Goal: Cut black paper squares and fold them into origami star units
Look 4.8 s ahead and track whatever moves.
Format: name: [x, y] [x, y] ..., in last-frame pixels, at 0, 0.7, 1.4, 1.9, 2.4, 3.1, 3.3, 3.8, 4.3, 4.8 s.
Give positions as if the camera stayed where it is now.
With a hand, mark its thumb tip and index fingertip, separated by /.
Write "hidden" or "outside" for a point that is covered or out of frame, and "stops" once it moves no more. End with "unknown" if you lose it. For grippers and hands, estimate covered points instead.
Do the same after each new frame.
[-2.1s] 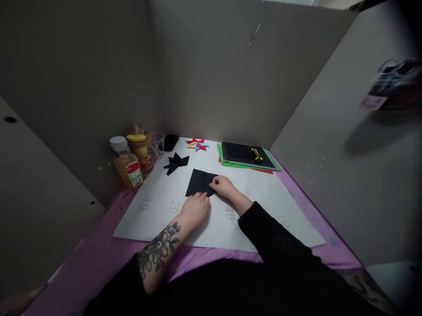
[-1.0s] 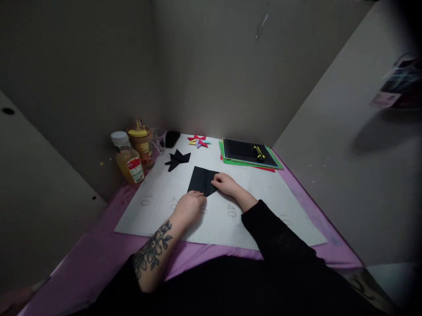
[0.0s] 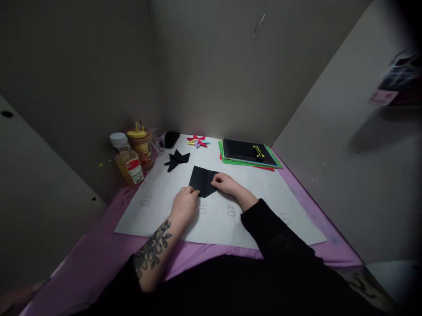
left hand: [195, 198]/[201, 195] [200, 204]/[208, 204] [202, 206]/[209, 204] [199, 205]/[204, 204] [198, 205]/[203, 203] [198, 205]/[203, 204] [198, 205]/[203, 204] [195, 202]/[202, 199] [205, 206]/[211, 199] [204, 212]/[207, 206]
right hand: [212, 184]/[215, 186] [228, 194]/[221, 196] [222, 194]/[219, 195] [221, 191]/[220, 195] [213, 189]/[213, 188] stops

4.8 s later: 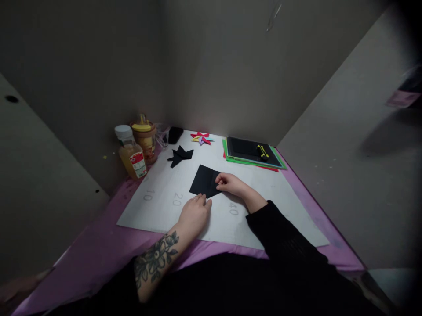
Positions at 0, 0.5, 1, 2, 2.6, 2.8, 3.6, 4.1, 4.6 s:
black paper square: [206, 181] [206, 181] [207, 180] [218, 180] [223, 182] [224, 183] [226, 184] [222, 180] [206, 170]
left hand: [206, 208]/[210, 203] [205, 208]/[209, 203] [194, 200]/[198, 194] [217, 210]/[214, 199] [219, 212]/[223, 200] [220, 212]/[222, 198] [218, 202]/[221, 195] [219, 207]/[220, 195] [208, 181]/[208, 180]
right hand: [217, 188]/[217, 183] [217, 186]/[218, 183] [216, 186]/[216, 182] [217, 185]/[213, 179] [226, 171]/[225, 172] [232, 168]/[230, 168] [221, 206]/[222, 185] [222, 185]/[222, 179] [213, 181]/[209, 180]

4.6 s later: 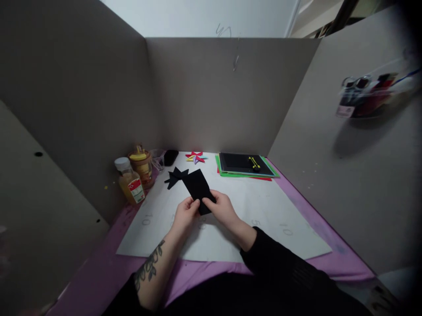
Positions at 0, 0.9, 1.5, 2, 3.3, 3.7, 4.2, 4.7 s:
black paper square: [199, 190] [207, 189] [208, 185] [203, 187] [203, 187] [185, 197] [196, 193] [197, 194]
left hand: [201, 199]/[202, 199] [206, 209]/[202, 210] [208, 208]/[204, 208] [205, 204]/[201, 214] [204, 204]/[202, 198] [191, 206]/[198, 189] [202, 204]/[203, 199] [196, 201]/[201, 198]
right hand: [205, 199]/[202, 198] [217, 188]/[219, 181] [211, 194]/[212, 195] [204, 201]/[205, 201] [212, 195]/[210, 194] [198, 217]/[192, 203] [211, 196]/[214, 202] [212, 197]/[216, 203]

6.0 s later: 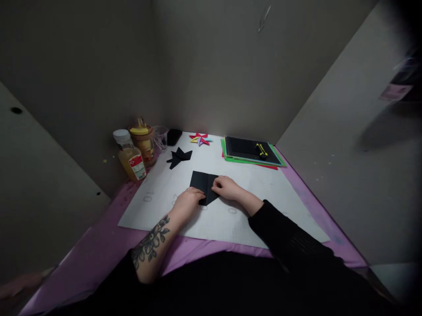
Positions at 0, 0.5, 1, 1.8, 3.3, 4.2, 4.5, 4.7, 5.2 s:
left hand: [197, 199]/[207, 199] [201, 202]/[211, 197] [201, 201]/[211, 196] [205, 201]/[207, 199] [199, 198]/[210, 196] [203, 205]/[208, 197] [201, 205]/[208, 197] [198, 205]/[209, 196] [184, 181]/[193, 174]
right hand: [214, 187]/[215, 190] [211, 187]/[213, 189] [211, 187]/[213, 190] [219, 206]/[207, 200] [222, 212]/[208, 199] [224, 198]/[209, 188] [237, 202]/[222, 190] [239, 205]/[229, 194] [221, 207]/[210, 187]

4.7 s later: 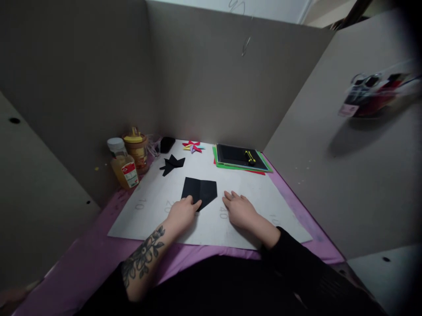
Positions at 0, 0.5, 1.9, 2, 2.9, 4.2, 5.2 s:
left hand: [191, 211]/[201, 203] [178, 188]/[186, 181] [191, 201]/[195, 199] [192, 203]/[197, 201] [200, 189]/[194, 191] stops
right hand: [230, 211]/[221, 200] [213, 213]/[203, 193] [206, 197]/[199, 195] [206, 201]/[200, 200] [209, 204]/[202, 205] [212, 202]/[200, 199] [211, 204]/[199, 204]

